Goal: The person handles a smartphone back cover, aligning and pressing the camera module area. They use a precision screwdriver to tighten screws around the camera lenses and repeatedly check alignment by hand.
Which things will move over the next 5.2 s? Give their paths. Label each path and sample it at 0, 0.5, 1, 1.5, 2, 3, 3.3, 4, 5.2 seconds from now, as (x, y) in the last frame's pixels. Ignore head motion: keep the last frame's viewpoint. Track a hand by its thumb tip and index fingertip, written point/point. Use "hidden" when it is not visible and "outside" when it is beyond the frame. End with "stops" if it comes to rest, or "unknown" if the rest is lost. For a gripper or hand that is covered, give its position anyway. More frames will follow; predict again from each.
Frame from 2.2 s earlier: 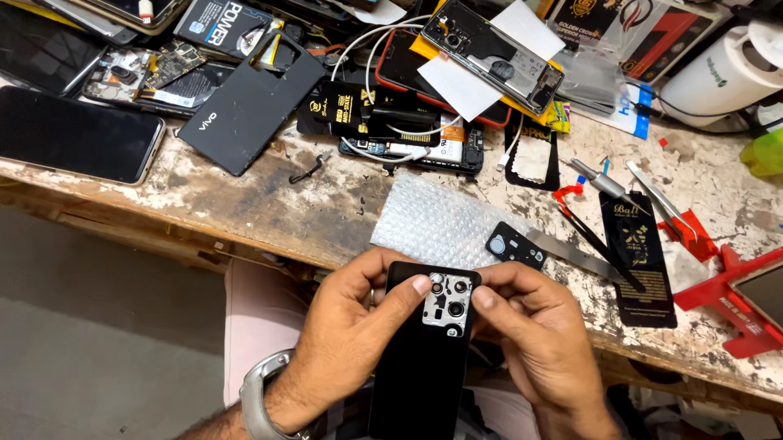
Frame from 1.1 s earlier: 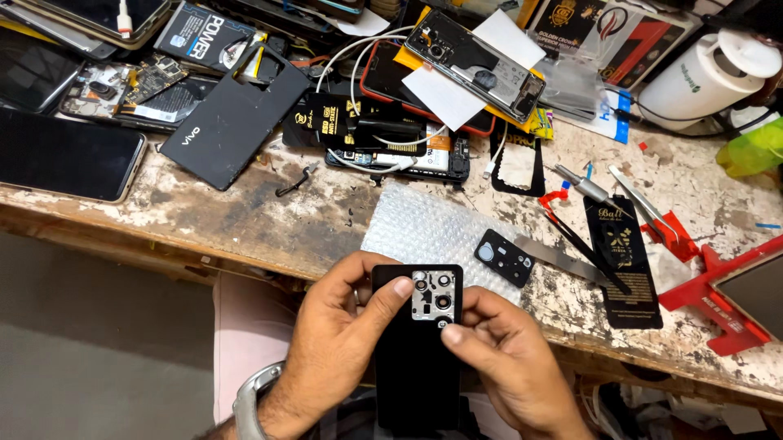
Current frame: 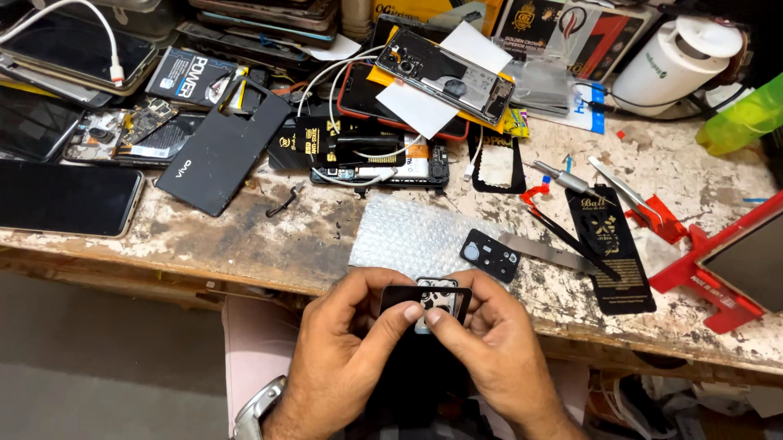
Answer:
light blue phone back cover with black inside: (414, 361) (408, 365) (397, 371) (433, 352) (438, 333) (430, 236) (441, 253) (444, 233) (451, 239)
camera lens module frame: (437, 297) (416, 295) (414, 346) (442, 296) (496, 215) (526, 213) (481, 198) (479, 195) (435, 288)
left hand: (412, 308)/(406, 292) (409, 322)/(404, 301) (392, 329)/(392, 308) (421, 357)/(421, 327) (358, 328)/(339, 314) (368, 235)/(359, 236) (382, 237)/(370, 235) (370, 201)/(396, 175) (403, 288)/(405, 280)
right hand: (431, 316)/(434, 304) (422, 323)/(423, 316) (504, 377)/(428, 327) (461, 320)/(447, 293) (467, 287)/(497, 205) (502, 289)/(529, 204) (474, 296)/(483, 193) (469, 279)/(482, 186) unknown

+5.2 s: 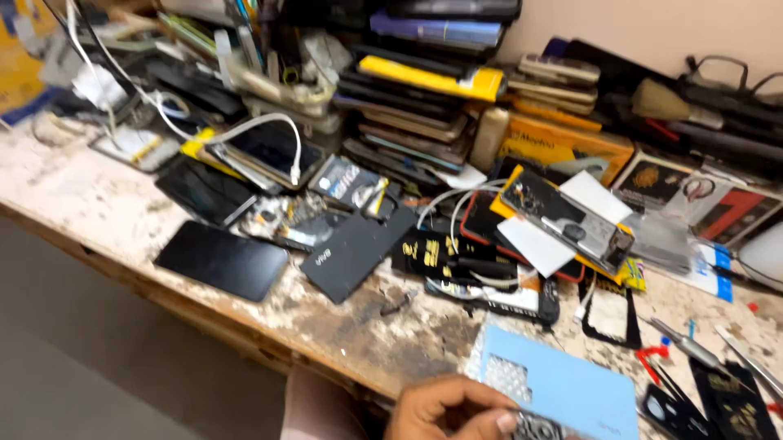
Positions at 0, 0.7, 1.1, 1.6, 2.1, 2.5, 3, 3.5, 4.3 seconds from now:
light blue phone back cover with black inside: (560, 381) (560, 381) (560, 381) (534, 359) (539, 367) (540, 368) (537, 367) (537, 364) (546, 367)
camera lens module frame: (538, 428) outside (543, 397) (508, 365) (517, 373) (517, 373) (512, 366) (509, 363) (506, 354)
left hand: (505, 416)/(505, 407) (493, 410)/(498, 402) (472, 365)/(483, 341) (472, 371)/(490, 311) (470, 370)/(485, 309) (465, 369)/(483, 309) (466, 363)/(483, 306) (469, 364)/(486, 309) (481, 360)/(487, 324)

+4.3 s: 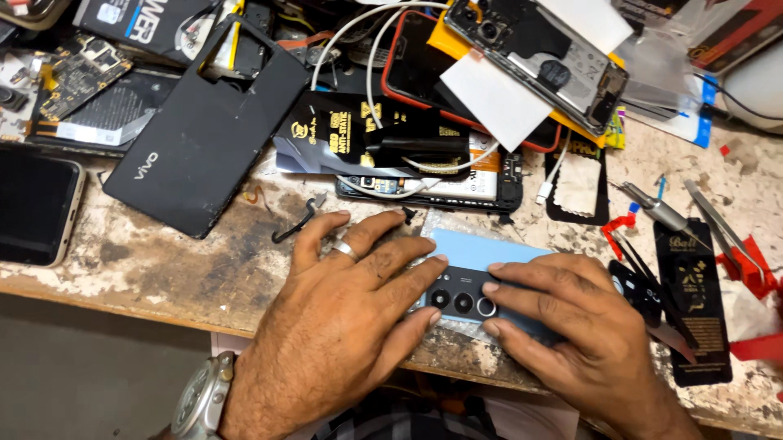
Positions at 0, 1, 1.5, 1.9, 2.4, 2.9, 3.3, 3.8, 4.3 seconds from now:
light blue phone back cover with black inside: (508, 281) (513, 284) (518, 285) (517, 286) (513, 286) (521, 285) (504, 301) (499, 289) (504, 282)
right hand: (489, 330)/(494, 289) (493, 332)/(517, 278) (494, 335)/(522, 276) (498, 337)/(522, 279) (516, 312)/(522, 279) (503, 332)/(525, 282) (496, 318)/(519, 274) (486, 325)/(505, 277) (493, 329)/(489, 294)

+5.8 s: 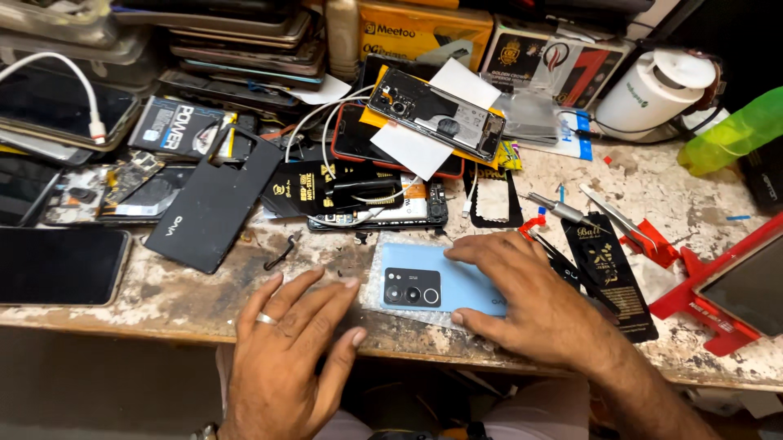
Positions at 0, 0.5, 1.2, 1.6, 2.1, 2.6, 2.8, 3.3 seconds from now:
light blue phone back cover with black inside: (443, 280) (447, 289) (483, 305) (449, 330) (444, 347) (436, 368) (439, 379) (438, 385)
camera lens module frame: (412, 287) (415, 296) (492, 233) (456, 271) (456, 288) (446, 311) (452, 323) (452, 332)
left hand: (356, 332)/(349, 283) (362, 368)/(352, 321) (405, 294)/(414, 249) (426, 304)/(433, 292) (429, 318)/(436, 296) (426, 308)/(430, 305) (432, 316)/(435, 316) (433, 325)/(438, 324)
right hand: (461, 317)/(455, 257) (462, 328)/(463, 265) (545, 299)/(451, 287) (509, 325)/(441, 316) (480, 326)/(479, 327) (470, 339)/(469, 333) (477, 318)/(472, 308) (477, 313)/(471, 311)

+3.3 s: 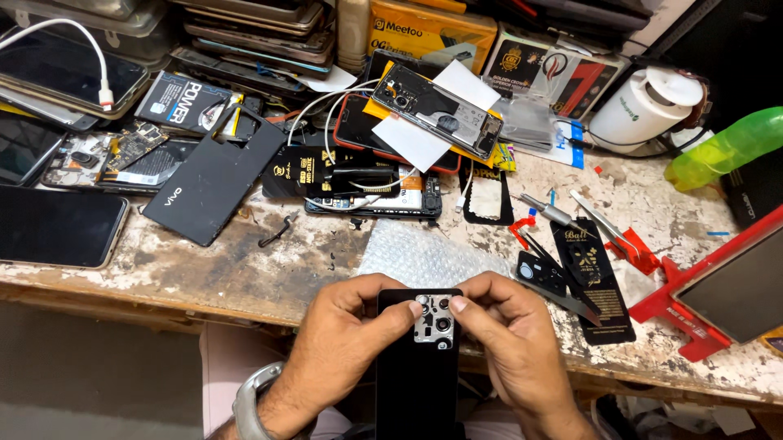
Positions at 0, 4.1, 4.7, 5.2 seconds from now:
light blue phone back cover with black inside: (417, 369) outside (436, 262) (429, 274)
camera lens module frame: (434, 319) outside (401, 254) (398, 272)
left hand: (415, 309)/(421, 309) (329, 185)/(337, 173) (337, 260)/(356, 247) (351, 269)/(365, 257)
right hand: (460, 303)/(454, 300) outside (429, 318)/(513, 245) (427, 326)/(468, 262)

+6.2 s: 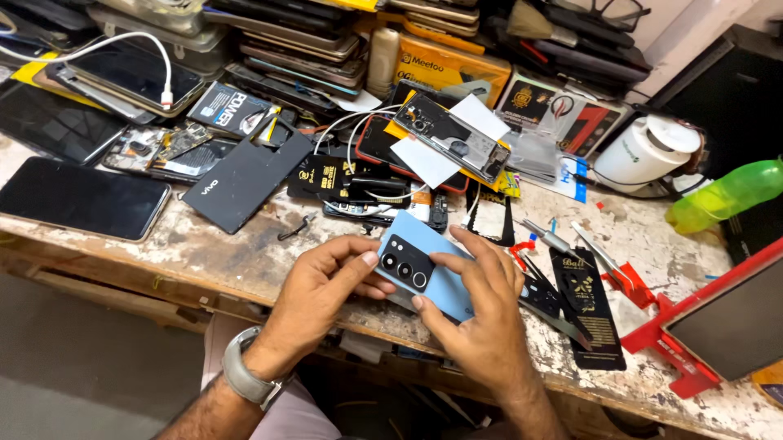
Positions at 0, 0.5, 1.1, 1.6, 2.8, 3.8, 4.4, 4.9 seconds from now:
light blue phone back cover with black inside: (431, 266) (431, 265) (432, 263) (486, 253) (494, 290) (489, 291) (467, 301) (470, 327)
camera lens module frame: (406, 263) (407, 264) (410, 264) hidden (518, 242) (512, 244) (483, 254) (484, 273)
left hand: (370, 255)/(385, 251) (370, 258)/(387, 253) (371, 257)/(387, 253) (357, 255)/(384, 260) (381, 279)/(392, 278) (387, 290)/(393, 294) (483, 268)/(479, 213) (472, 283)/(472, 240)
right hand: (419, 303)/(435, 259) (418, 299)/(436, 257) (412, 304)/(448, 248) (478, 304)/(499, 246) (548, 273)/(472, 253) (546, 279)/(464, 264) (509, 291)/(465, 270) (480, 287)/(472, 273)

